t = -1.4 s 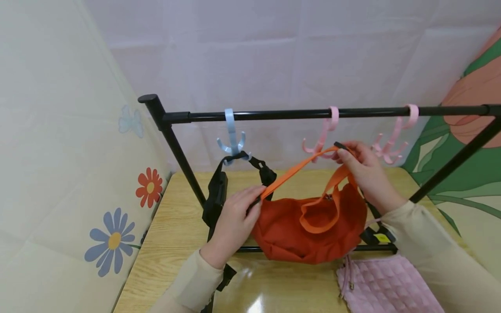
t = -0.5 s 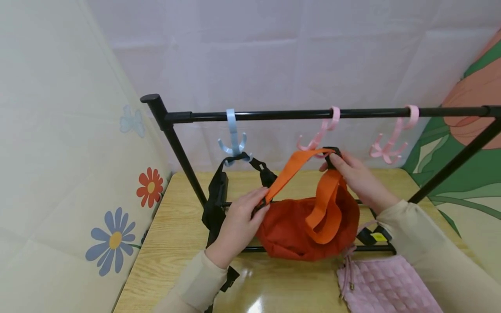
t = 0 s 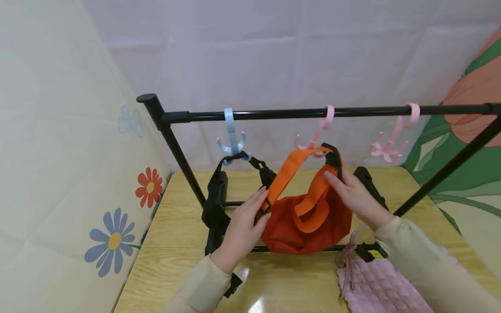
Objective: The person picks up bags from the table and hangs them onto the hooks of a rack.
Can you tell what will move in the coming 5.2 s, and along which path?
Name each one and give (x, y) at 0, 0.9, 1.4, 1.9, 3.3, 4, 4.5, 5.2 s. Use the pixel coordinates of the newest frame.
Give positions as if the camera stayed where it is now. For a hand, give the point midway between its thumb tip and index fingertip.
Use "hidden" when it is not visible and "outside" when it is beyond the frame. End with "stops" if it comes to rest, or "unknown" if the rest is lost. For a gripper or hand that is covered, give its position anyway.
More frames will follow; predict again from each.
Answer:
orange waist bag: (307, 219) (302, 215) (302, 209) (302, 200) (307, 201) stops
pink quilted handbag: (387, 287) (387, 287) (387, 287) (387, 287) (387, 287) (387, 287) (387, 287) (388, 274)
left hand: (272, 204) (265, 215) (262, 222) (261, 231) (265, 242) (265, 247) (266, 250) (267, 253)
right hand: (327, 170) (334, 190) (337, 200) (341, 213) (359, 223) (362, 231) (362, 236) (368, 240)

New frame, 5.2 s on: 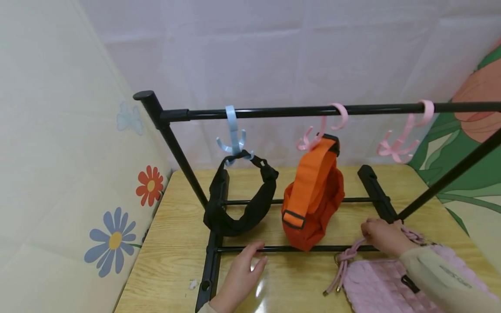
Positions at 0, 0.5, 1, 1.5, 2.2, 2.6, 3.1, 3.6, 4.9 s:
pink quilted handbag: (398, 282) (399, 282) (402, 283) (403, 284) (381, 281) (364, 276) (358, 277) (354, 279) (358, 275)
left hand: (270, 254) (282, 263) (297, 271) (307, 273) (315, 262) (321, 254) (336, 247) (342, 244) (335, 250)
right hand: (373, 241) (376, 239) (380, 238) (385, 228) (385, 219) (372, 222) (360, 229) (352, 234) (386, 219)

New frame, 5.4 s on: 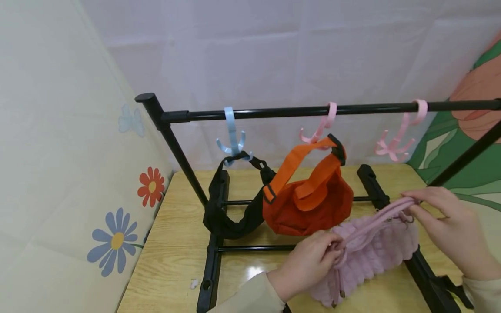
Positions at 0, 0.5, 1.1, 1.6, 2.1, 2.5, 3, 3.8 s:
pink quilted handbag: (366, 256) (375, 254) (374, 241) (381, 236) (386, 232) (379, 217) (380, 213) (379, 203)
left hand: (346, 251) (354, 249) (358, 236) (371, 233) (376, 231) (379, 223) (378, 217) (386, 211)
right hand: (413, 203) (420, 198) (432, 181) (441, 169) (446, 159) (443, 147) (438, 138) (436, 127)

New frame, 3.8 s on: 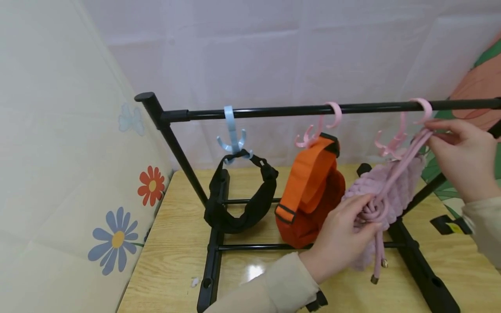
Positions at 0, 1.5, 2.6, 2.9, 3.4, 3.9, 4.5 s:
pink quilted handbag: (378, 202) (373, 220) (371, 226) (370, 226) (366, 228) (362, 226) (360, 229)
left hand: (385, 210) (357, 177) (360, 182) (357, 182) (360, 192) (363, 202) (359, 208)
right hand: (435, 126) (422, 138) (414, 141) (412, 142) (408, 150) (405, 155) (396, 171)

